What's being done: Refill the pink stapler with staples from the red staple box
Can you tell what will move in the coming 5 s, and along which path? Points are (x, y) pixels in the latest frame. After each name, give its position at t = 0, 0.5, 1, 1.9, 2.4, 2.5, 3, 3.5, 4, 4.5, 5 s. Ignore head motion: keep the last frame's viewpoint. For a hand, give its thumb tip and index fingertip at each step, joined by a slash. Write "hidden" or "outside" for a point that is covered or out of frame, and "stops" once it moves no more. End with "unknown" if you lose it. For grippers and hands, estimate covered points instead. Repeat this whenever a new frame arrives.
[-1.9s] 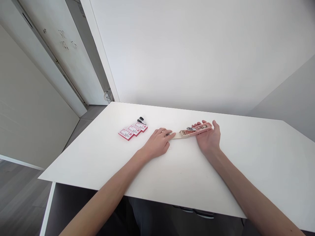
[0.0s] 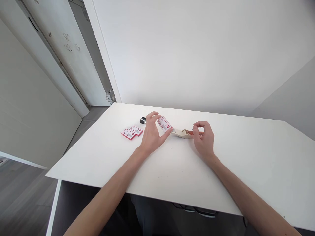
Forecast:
red and white staple box: (164, 124) (167, 125) (174, 133) (175, 132) (173, 133) (172, 133) (171, 131) (168, 129) (169, 128) (172, 129) (162, 127)
left hand: (172, 129)/(163, 116) (172, 132)/(169, 121) (180, 142)/(178, 131) (175, 127)/(169, 125) (173, 125)/(170, 127) (172, 125)/(170, 127) (171, 122)/(168, 126) (165, 118)/(164, 123) (166, 119)/(164, 117) (173, 126)/(171, 120) (155, 120)/(157, 117)
right hand: (196, 126)/(194, 127) (192, 129)/(190, 130) (178, 136)/(176, 135) (180, 134)/(174, 138) (179, 135)/(171, 137) (179, 135)/(171, 137) (178, 139)/(178, 135) (178, 138)/(178, 138) stops

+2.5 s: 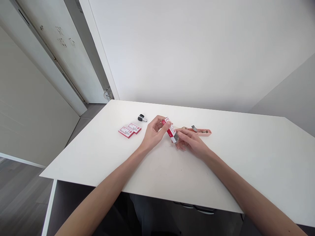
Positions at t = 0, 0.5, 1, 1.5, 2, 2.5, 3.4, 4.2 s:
red and white staple box: (171, 130) (169, 129) (166, 126) (168, 126) (171, 127) (160, 125) (146, 123) (143, 124)
left hand: (171, 122)/(168, 125) (169, 120)/(166, 123) (163, 115)/(162, 121) (164, 117)/(162, 114) (172, 124)/(170, 117) (153, 117)/(156, 115) (154, 118)/(147, 112) (147, 119)/(139, 117)
right hand: (178, 133)/(170, 135) (176, 137)/(177, 133) (177, 136)/(177, 136) (178, 136)/(176, 137) stops

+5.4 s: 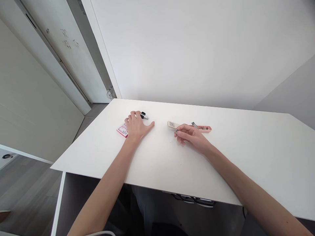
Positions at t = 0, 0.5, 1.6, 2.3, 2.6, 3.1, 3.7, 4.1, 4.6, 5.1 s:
pink stapler: (191, 127) (191, 127) (191, 127) (179, 130) (179, 130) (175, 128) stops
strip of metal staples: (176, 131) (178, 131) (189, 120) (189, 120) (189, 120) (189, 120) (186, 122) (186, 123) (184, 123) hidden
left hand: (152, 123)/(141, 114) (148, 119)/(135, 112) (168, 124)/(166, 121) (162, 125)/(163, 123) (162, 126)/(164, 124) (158, 123)/(159, 121) (159, 123)/(160, 122) (161, 122)/(161, 122) stops
right hand: (177, 133)/(176, 134) (179, 131)/(178, 134) (189, 119)/(189, 122) (193, 117)/(191, 115) (191, 119)/(186, 118) (189, 120)/(189, 118) (187, 122)/(186, 122) (187, 122)/(185, 122) stops

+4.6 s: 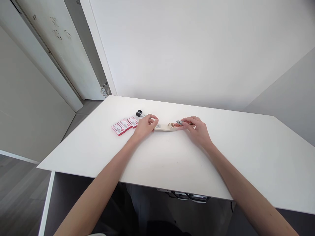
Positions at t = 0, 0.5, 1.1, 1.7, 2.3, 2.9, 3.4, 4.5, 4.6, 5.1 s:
pink stapler: (172, 127) (172, 127) (172, 127) (176, 127) (176, 130) (178, 128) hidden (179, 127) stops
red and white staple box: (133, 121) (133, 121) (133, 121) (133, 121) (133, 121) (133, 121) (133, 121) (152, 135) (157, 136) (170, 133)
red and white staple box: (125, 125) (125, 125) (125, 125) (125, 125) (125, 125) (125, 125) (125, 125) (143, 133) (148, 134) (161, 133)
red and white staple box: (118, 128) (118, 128) (118, 128) (118, 128) (118, 128) (118, 128) (118, 128) (137, 135) (142, 136) (150, 133)
left hand: (158, 120)/(157, 122) (159, 120)/(157, 122) (158, 120)/(157, 122) (160, 123)/(159, 124) (168, 128)/(167, 128) (163, 126)/(164, 129) (161, 125)/(161, 125) (147, 146)/(149, 133) (152, 146)/(155, 134) (168, 142)/(168, 127)
right hand: (183, 122)/(181, 123) (183, 123)/(179, 123) (191, 118)/(190, 120) (189, 116)/(185, 114) (176, 128)/(174, 121) (176, 128)/(175, 126) unknown

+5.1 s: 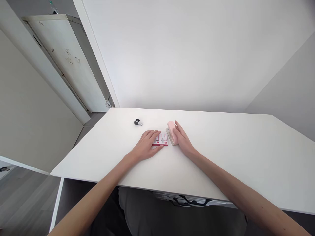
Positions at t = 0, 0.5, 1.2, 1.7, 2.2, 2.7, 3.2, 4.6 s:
red and white staple box: (157, 140) (158, 137) (164, 136) (168, 135) (166, 140) stops
red and white staple box: (145, 140) (152, 139) (159, 138) (165, 134) stops
left hand: (163, 147)/(163, 133) (164, 145)/(163, 130) (171, 147)/(169, 126) (179, 146)/(173, 121) (160, 126)/(158, 124) (167, 130)/(164, 126) (168, 147)/(165, 126) (170, 144)/(168, 129)

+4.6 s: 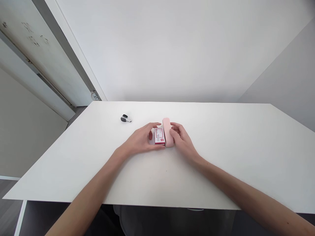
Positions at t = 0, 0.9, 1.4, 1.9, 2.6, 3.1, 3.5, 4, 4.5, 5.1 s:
black and white staple remover: (126, 119) (127, 119) (136, 121) (148, 125) (150, 128) (154, 128) (156, 126) (158, 127) stops
left hand: (164, 148)/(162, 127) (128, 125)/(129, 115) (136, 121)/(136, 119) (147, 125)/(147, 124) (142, 121)/(147, 123) (150, 125)/(151, 124) (154, 128)/(153, 126) (150, 125)/(155, 124) (135, 120)/(137, 118) (134, 121)/(135, 119)
right hand: (171, 130)/(169, 124) (171, 130)/(169, 125) (172, 130)/(169, 125) (171, 130)/(169, 125) (171, 130)/(169, 125) (171, 130)/(169, 125) (171, 130)/(169, 125) (171, 130)/(169, 125) (163, 135)/(158, 125) (157, 150)/(149, 142)

